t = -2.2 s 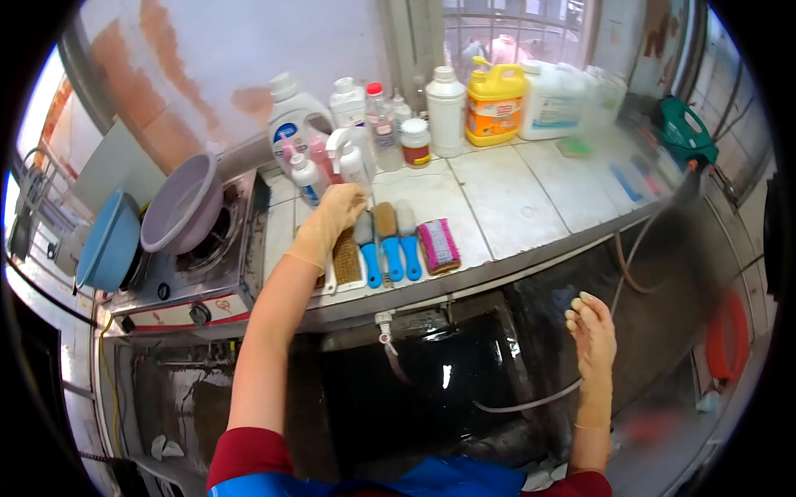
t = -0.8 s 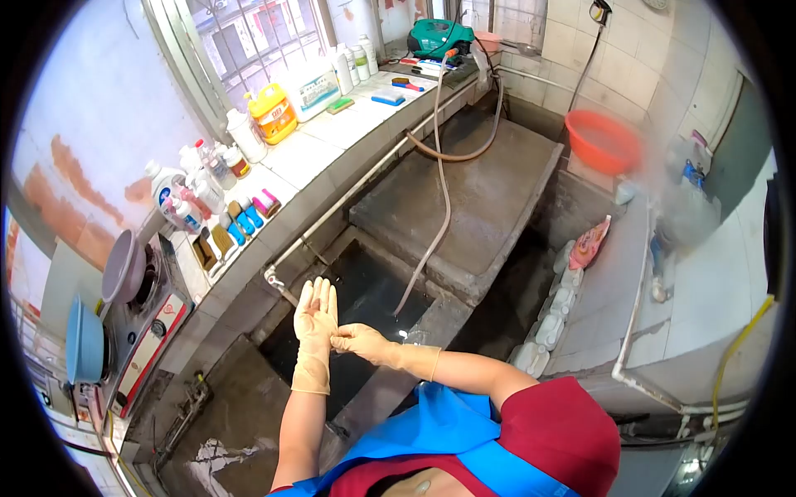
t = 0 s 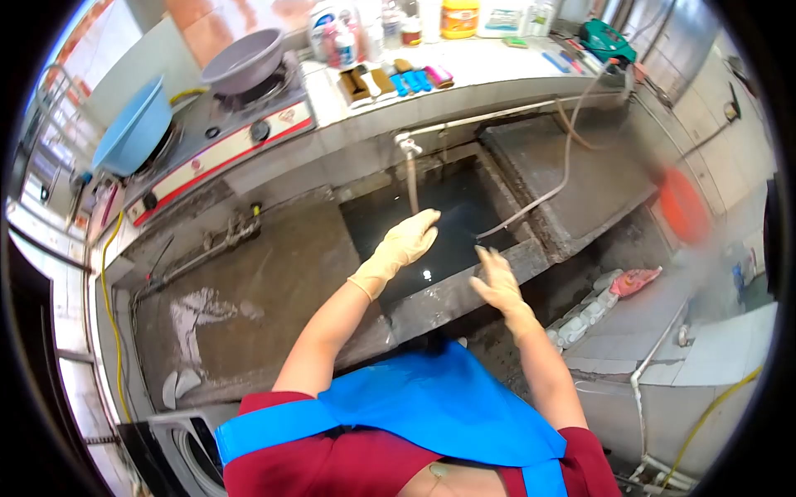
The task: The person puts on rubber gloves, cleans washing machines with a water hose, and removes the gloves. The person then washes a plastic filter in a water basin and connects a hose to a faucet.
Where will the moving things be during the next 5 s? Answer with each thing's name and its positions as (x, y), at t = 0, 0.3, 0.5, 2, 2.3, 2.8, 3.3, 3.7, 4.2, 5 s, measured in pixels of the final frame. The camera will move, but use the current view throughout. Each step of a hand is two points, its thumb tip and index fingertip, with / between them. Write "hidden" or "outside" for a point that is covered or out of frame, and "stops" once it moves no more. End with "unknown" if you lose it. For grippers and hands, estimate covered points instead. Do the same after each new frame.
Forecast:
left hand: (434, 235)/(436, 219) (321, 343)/(315, 318) (308, 343)/(302, 323) (558, 409)/(564, 414) (562, 470)/(566, 474) outside unknown
right hand: (475, 280)/(482, 250) (524, 396)/(532, 392) (527, 392)/(528, 390) unknown

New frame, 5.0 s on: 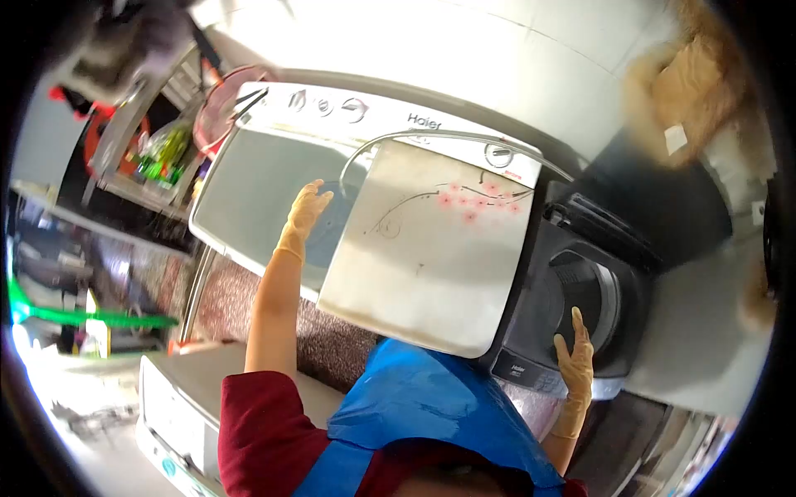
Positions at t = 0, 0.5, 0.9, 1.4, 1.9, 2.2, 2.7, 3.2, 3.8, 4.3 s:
metal water hose with yellow ring tip: (435, 133) (459, 141) (450, 142) (448, 148) (398, 187) (386, 201) (344, 162) (340, 154) (343, 147) (346, 137)
left hand: (330, 195)/(321, 183) (340, 201)/(340, 198) (282, 201)/(278, 196) (274, 213)/(268, 205) (276, 222)/(269, 219) (269, 225)/(266, 222) (277, 181)/(274, 180) (273, 175)/(273, 172) (299, 210)/(302, 214) (303, 198)/(311, 204)
right hand: (563, 337)/(580, 310) (584, 401)/(610, 386) (721, 275)/(724, 265) (706, 188)/(706, 184) (715, 202)/(717, 197) (742, 236)/(746, 227) (651, 374)/(658, 364) (575, 396)/(586, 385) (540, 397)/(559, 385) (516, 402)/(533, 390)

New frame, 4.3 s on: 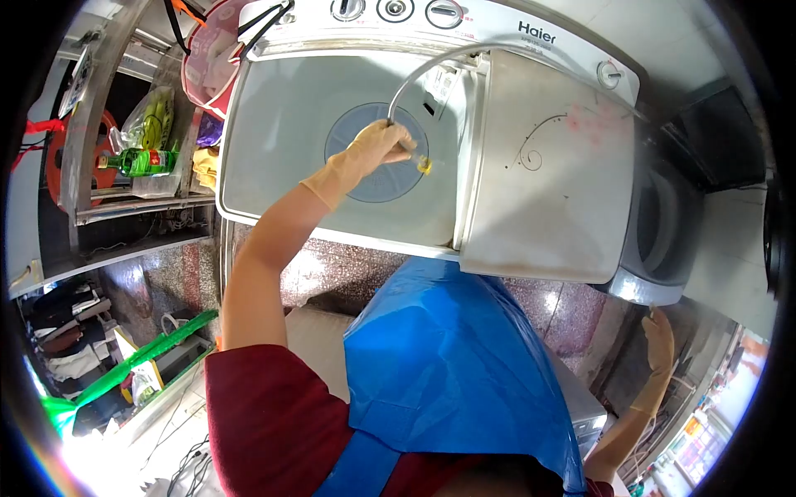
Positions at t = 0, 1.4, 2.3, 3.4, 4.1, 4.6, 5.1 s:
metal water hose with yellow ring tip: (473, 47) (481, 42) (486, 45) (485, 67) (473, 70) stops
left hand: (408, 133)/(412, 139) (373, 80)/(380, 82) (385, 97)/(389, 101) (388, 171)/(392, 170) (348, 98)/(345, 104) (357, 132)/(353, 135) (349, 106)/(341, 108)
right hand: (646, 322)/(652, 308) (626, 338)/(629, 327) (630, 317)/(633, 306) (614, 336)/(614, 328) (604, 331)/(605, 323) stops

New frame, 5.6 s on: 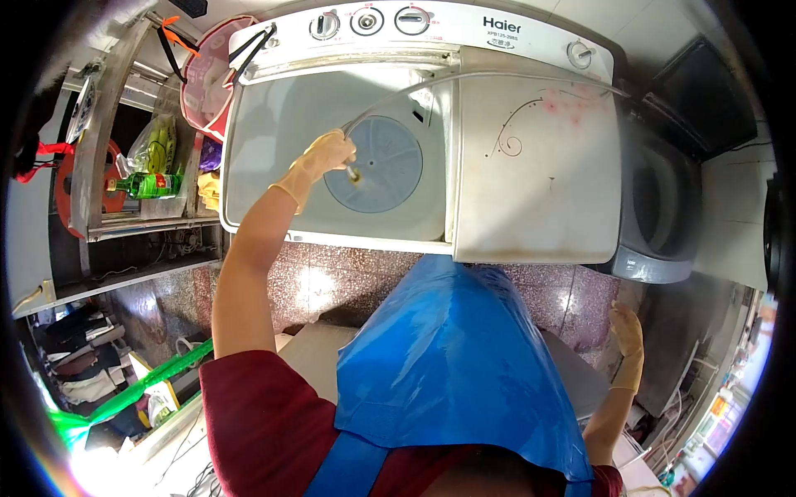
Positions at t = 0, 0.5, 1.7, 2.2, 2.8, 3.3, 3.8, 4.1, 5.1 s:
metal water hose with yellow ring tip: (454, 76) (445, 71) (452, 64) (467, 96) (462, 83) (436, 65) (442, 63) (448, 73) (682, 173)
left hand: (352, 144)/(354, 148) (328, 98)/(327, 95) (342, 100)/(340, 100) (362, 177)/(363, 182) (360, 158)/(353, 161) (340, 161)/(339, 163) (359, 189)/(352, 186) (364, 193)/(364, 190) (683, 228)/(682, 228)
right hand: (612, 313)/(613, 305) (610, 314)/(611, 306) (607, 321)/(606, 314) (605, 308)/(608, 300) (647, 277)/(650, 269) unknown

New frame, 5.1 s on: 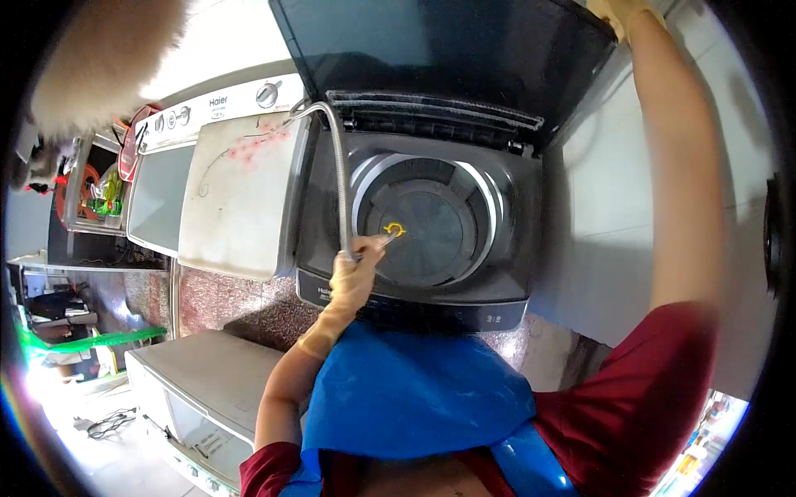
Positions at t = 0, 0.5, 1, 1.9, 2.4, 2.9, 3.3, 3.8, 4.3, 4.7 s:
metal water hose with yellow ring tip: (342, 168) (340, 176) (339, 182) (334, 197) (354, 182) (358, 174) (351, 168) (334, 194) (333, 202) (339, 203)

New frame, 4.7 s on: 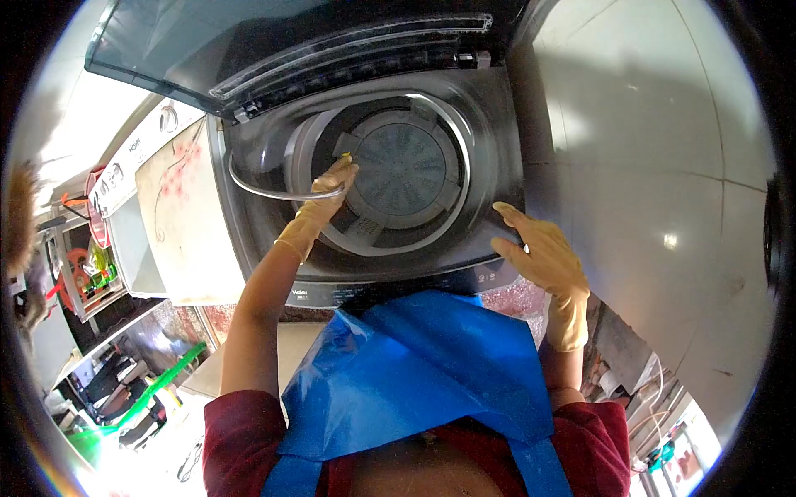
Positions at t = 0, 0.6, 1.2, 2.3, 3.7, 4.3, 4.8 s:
metal water hose with yellow ring tip: (279, 195) (279, 181) (276, 175) (276, 167) (280, 172) (281, 189) (285, 172)
left hand: (352, 177)/(355, 169) (355, 165)/(352, 162) (341, 171)/(337, 168) (339, 178)/(341, 177) (335, 184)/(334, 185) (354, 181)/(357, 175) (323, 184)/(323, 179)
right hand: (501, 243)/(505, 204) (502, 245)/(505, 207) (499, 243)/(503, 206) (495, 244)/(499, 206) (498, 243)/(504, 207) (492, 237)/(498, 201) (480, 235)/(482, 195)

